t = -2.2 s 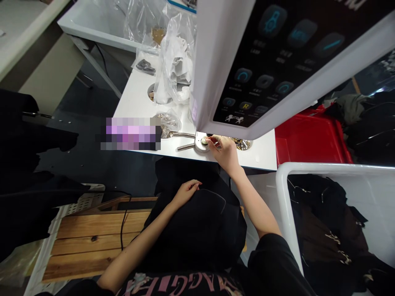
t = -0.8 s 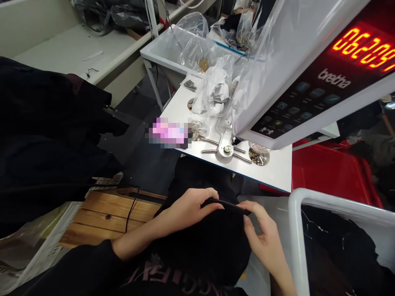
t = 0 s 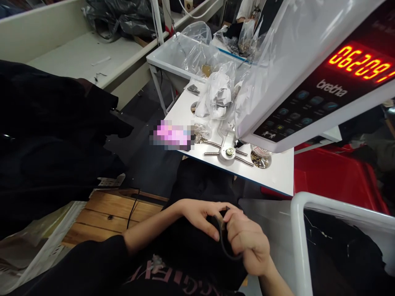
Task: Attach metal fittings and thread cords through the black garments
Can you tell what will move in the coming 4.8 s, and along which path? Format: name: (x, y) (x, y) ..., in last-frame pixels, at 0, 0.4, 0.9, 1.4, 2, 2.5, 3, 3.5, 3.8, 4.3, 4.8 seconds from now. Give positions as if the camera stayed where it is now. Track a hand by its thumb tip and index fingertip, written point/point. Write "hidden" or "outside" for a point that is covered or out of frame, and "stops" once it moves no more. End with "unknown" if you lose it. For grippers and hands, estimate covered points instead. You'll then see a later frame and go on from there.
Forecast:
black garment: (207, 238) (211, 235) (216, 241) (220, 251) (223, 237) (223, 230) (221, 231) (218, 231) (216, 233) (215, 237) (221, 235)
left hand: (219, 247)/(219, 239) (234, 220)/(231, 220) (246, 271)/(235, 254) (245, 262)/(240, 251) (233, 208)/(234, 194) (229, 200)/(229, 195) (224, 198)/(226, 195) (221, 202)/(224, 201) (224, 205)/(226, 203) (215, 213)/(216, 212) (214, 208)/(216, 207)
right hand: (241, 237)/(240, 256) (240, 231)/(237, 227) (254, 281)/(252, 284) (246, 265)/(242, 264) (242, 209)/(241, 207) (240, 202)/(240, 203) (238, 207)/(236, 206) (239, 205)/(236, 206) (234, 205)/(234, 206) (232, 222)/(229, 222) (242, 213)/(233, 211)

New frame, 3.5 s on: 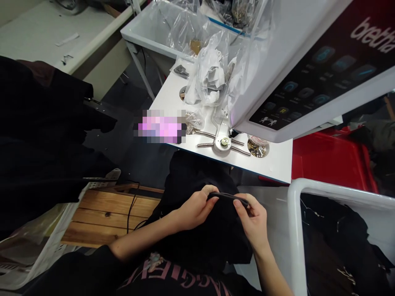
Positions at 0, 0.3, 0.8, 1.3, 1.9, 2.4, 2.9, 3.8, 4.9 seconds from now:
black garment: (213, 229) (211, 231) (210, 234) (216, 233) (219, 217) (218, 217) (214, 218) (214, 220) (206, 182)
white tailor's chalk: hidden hidden hidden hidden (278, 175) (239, 185) (226, 185) (227, 184) hidden
left hand: (216, 198)/(219, 196) (219, 201)/(222, 198) (209, 210)/(211, 208) (209, 204)/(211, 202) (201, 181)/(201, 179) (206, 183)/(207, 182) (206, 184)/(206, 183) (206, 184)/(206, 184) (209, 191)/(209, 188)
right hand: (235, 200)/(232, 200) (230, 201)/(230, 200) (228, 218)/(224, 218) (239, 208)/(229, 206) (274, 171)/(274, 167) (240, 186)/(238, 181) (231, 192)/(225, 185) (233, 192)/(228, 186) unknown

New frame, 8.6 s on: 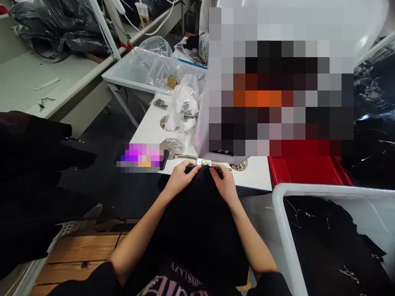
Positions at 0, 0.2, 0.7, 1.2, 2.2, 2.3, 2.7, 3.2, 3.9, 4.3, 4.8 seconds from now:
black garment: (201, 214) (201, 211) (202, 209) (201, 210) (201, 215) (202, 215) (203, 217) (201, 216) (201, 219) (199, 226) (198, 225)
left hand: (200, 167)/(197, 168) (200, 163)/(197, 166) (199, 161)/(197, 162) (198, 160)/(198, 160) (205, 163)/(205, 159) (203, 160)/(205, 160) (204, 158)/(201, 165) (202, 156)/(202, 161) (206, 166)/(206, 160) stops
right hand: (211, 168)/(211, 168) (212, 165)/(210, 164) (212, 161)/(211, 159) (213, 161)/(211, 162) (210, 162)/(206, 160) (211, 161)/(206, 160) (209, 159)/(210, 163) (209, 159)/(210, 161) (211, 164)/(207, 160) stops

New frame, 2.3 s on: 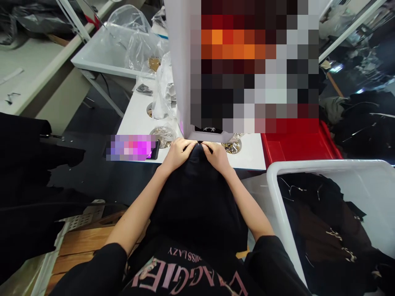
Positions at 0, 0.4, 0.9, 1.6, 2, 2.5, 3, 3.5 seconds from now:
black garment: (199, 197) (200, 198) (198, 198) (199, 201) (197, 207) (197, 207) (198, 204) (199, 216)
small metal fitting: hidden hidden hidden hidden hidden hidden (199, 146) (199, 172)
left hand: (196, 144)/(198, 145) (197, 142)/(194, 150) (195, 141)/(195, 146) (199, 150)/(198, 144) (200, 151)/(199, 145) (200, 152)/(199, 145) (200, 151)/(198, 145) (179, 172)/(183, 173)
right hand: (203, 145)/(200, 145) (201, 143)/(203, 147) (202, 143)/(203, 146) (204, 148)/(200, 144) (202, 149)/(199, 144) (203, 150)/(199, 145) (203, 150)/(201, 146) (216, 173)/(210, 174)

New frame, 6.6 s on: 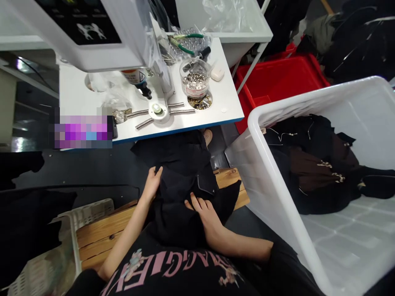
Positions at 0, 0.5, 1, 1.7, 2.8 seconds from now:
black garment: (184, 193) (194, 203) (179, 204) (171, 219) (183, 209)
small metal fitting: hidden (216, 194) (224, 210) hidden hidden
right hand: (193, 215)/(185, 201) (222, 219)/(213, 208) (171, 142)/(176, 139) (185, 225)/(177, 212) (212, 181)/(204, 185)

